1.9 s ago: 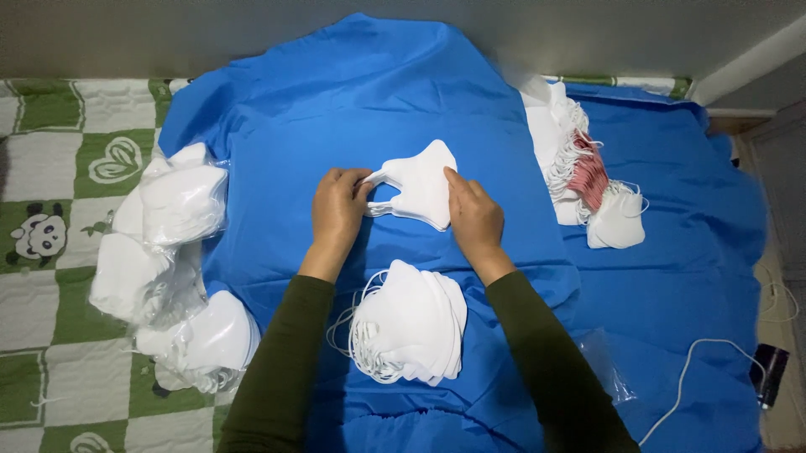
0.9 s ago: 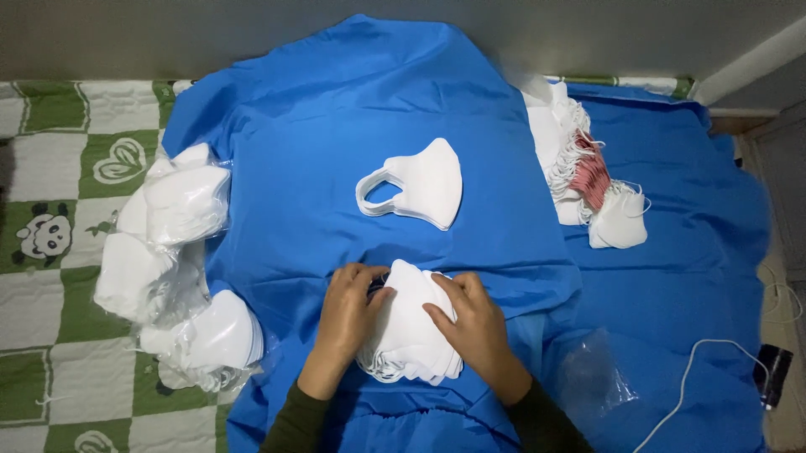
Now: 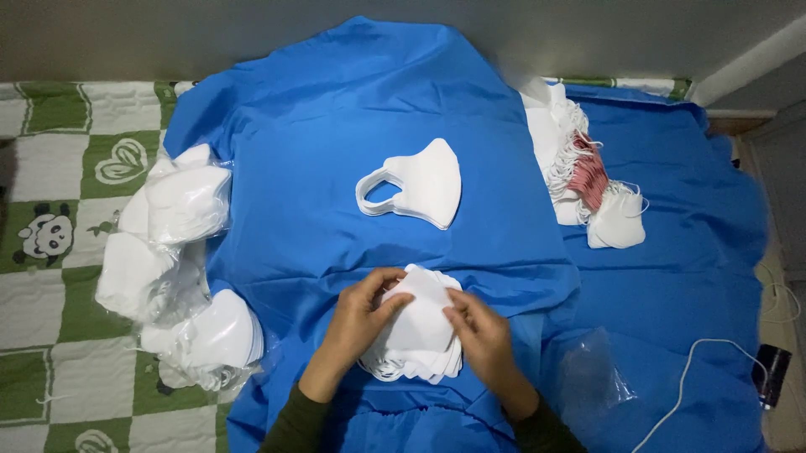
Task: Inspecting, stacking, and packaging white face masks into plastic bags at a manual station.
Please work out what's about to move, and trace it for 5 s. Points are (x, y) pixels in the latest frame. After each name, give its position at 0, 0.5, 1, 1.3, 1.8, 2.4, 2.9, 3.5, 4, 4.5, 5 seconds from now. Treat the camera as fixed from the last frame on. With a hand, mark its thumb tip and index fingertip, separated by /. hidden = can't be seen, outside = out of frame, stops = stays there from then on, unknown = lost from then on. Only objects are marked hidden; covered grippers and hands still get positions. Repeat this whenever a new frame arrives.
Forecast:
white face mask: (417, 311) (435, 219) (425, 178) (421, 179) (419, 180) (426, 182) (426, 182) (426, 182) (426, 182) (426, 182) hidden
white face mask: hidden (412, 314) (412, 314) (412, 314) (412, 314) (412, 314) (412, 314) (411, 318) (414, 314) (434, 274) (432, 187)
left hand: (408, 299)/(404, 277) (376, 213)/(376, 200) (372, 181)/(367, 166) (370, 185)/(368, 169) (369, 187)/(369, 172) (384, 249)/(381, 243) (393, 293)/(394, 276) (399, 294)/(396, 283) (401, 296)/(399, 295) (383, 280)/(382, 262) (372, 182)/(369, 171)
right hand: (448, 313)/(451, 288) (475, 218)/(480, 192) (458, 178)/(458, 154) (453, 180)/(449, 157) (453, 183)/(441, 161) (461, 261)/(452, 245) (457, 284)/(447, 267) (428, 305)/(438, 273) (429, 311)/(437, 286) (467, 284)/(470, 259) (468, 193)/(472, 164)

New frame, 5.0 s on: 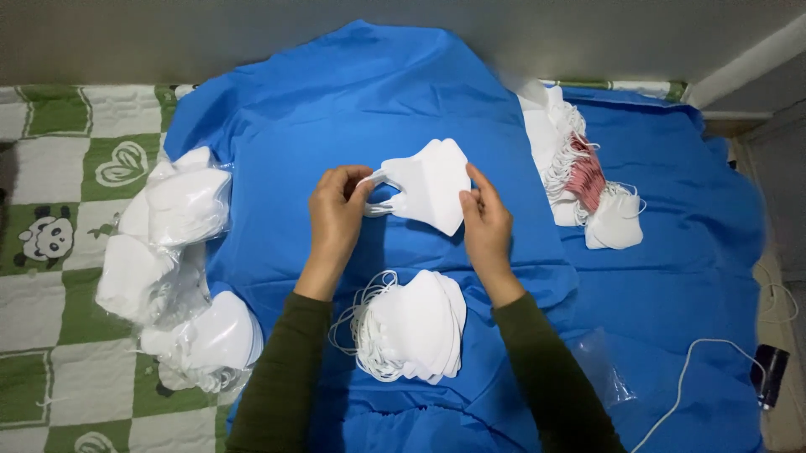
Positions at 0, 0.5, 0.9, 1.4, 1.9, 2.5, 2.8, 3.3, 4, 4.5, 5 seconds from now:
white face mask: (412, 320) (412, 320) (412, 320) (412, 320) (412, 320) (409, 320) (409, 319) (428, 288) (429, 179) (424, 178) (421, 181)
left hand: (372, 184)/(369, 173) (370, 183)/(365, 166) (370, 184)/(370, 167) (372, 208)/(347, 185) (396, 304)/(393, 289) (393, 304)/(395, 295) (392, 306)/(391, 302) (386, 302)/(383, 281) (367, 189)/(362, 174) (369, 183)/(364, 168) (369, 182)/(367, 172)
right hand: (467, 194)/(471, 166) (457, 187)/(459, 161) (454, 185)/(450, 160) (465, 205)/(472, 175) (467, 272)/(462, 250) (471, 273)/(466, 253) (464, 297)/(456, 277) (457, 302)/(458, 272) (459, 188)/(460, 159) (456, 180)/(454, 153) (451, 181)/(445, 157)

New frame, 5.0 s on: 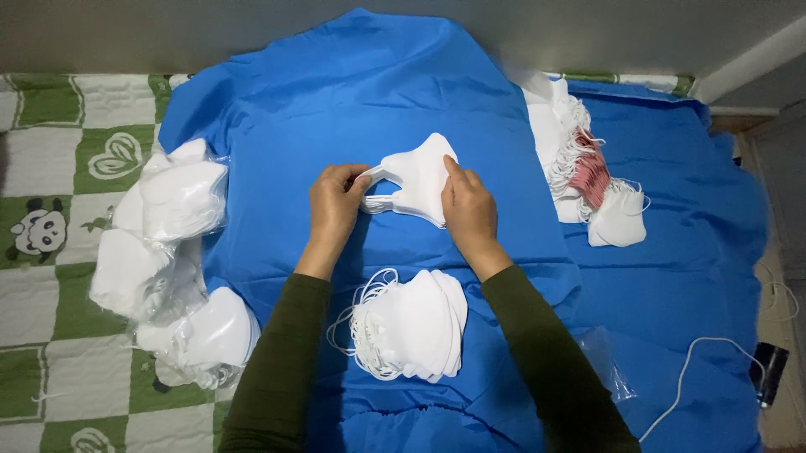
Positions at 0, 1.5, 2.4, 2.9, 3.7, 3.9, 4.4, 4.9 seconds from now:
white face mask: (411, 321) (414, 323) (440, 264) (433, 185) (422, 178) stops
left hand: (368, 180)/(366, 170) (408, 302)/(406, 275) (380, 256)/(381, 242) (373, 178)/(372, 165) (372, 179)/(371, 160) (374, 181)/(375, 165) (373, 182)/(375, 168) (367, 202)/(343, 170)
right hand: (451, 178)/(445, 154) (439, 305)/(442, 297) (475, 267)/(477, 239) (469, 185)/(465, 162) (456, 177)/(448, 155) (455, 178)/(445, 157) (456, 180)/(443, 156) (467, 227)/(468, 204)

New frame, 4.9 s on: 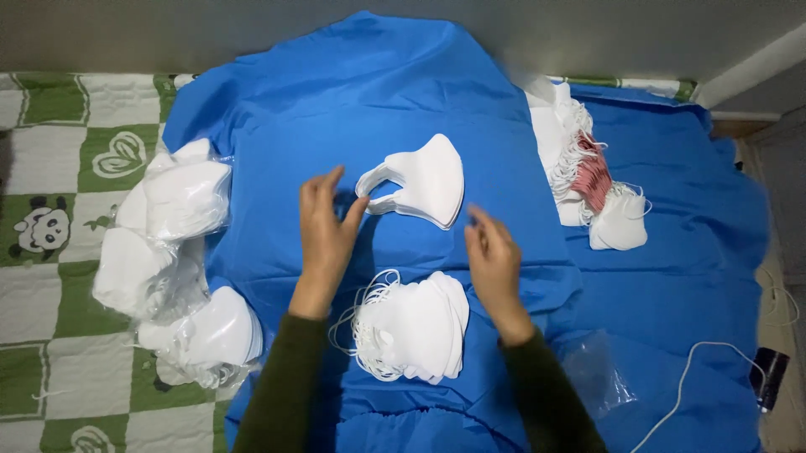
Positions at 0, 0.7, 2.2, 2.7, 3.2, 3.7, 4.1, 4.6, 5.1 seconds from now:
white face mask: (412, 323) (412, 323) (418, 331) (436, 297) (437, 194) (429, 176) stops
left hand: (370, 202)/(345, 170) (412, 327)/(415, 286) (425, 319)/(419, 306) (397, 306)/(398, 285) (378, 191)/(375, 180) (372, 174)/(369, 160) (371, 183)/(369, 161) (370, 184)/(371, 167) (383, 259)/(383, 252)
right hand: (469, 227)/(470, 205) (437, 323)/(444, 311) (444, 323)/(446, 317) (466, 305)/(467, 276) (468, 200)/(465, 174) (460, 179)/(454, 156) (455, 181)/(445, 160) (455, 185)/(445, 162) (476, 257)/(469, 240)

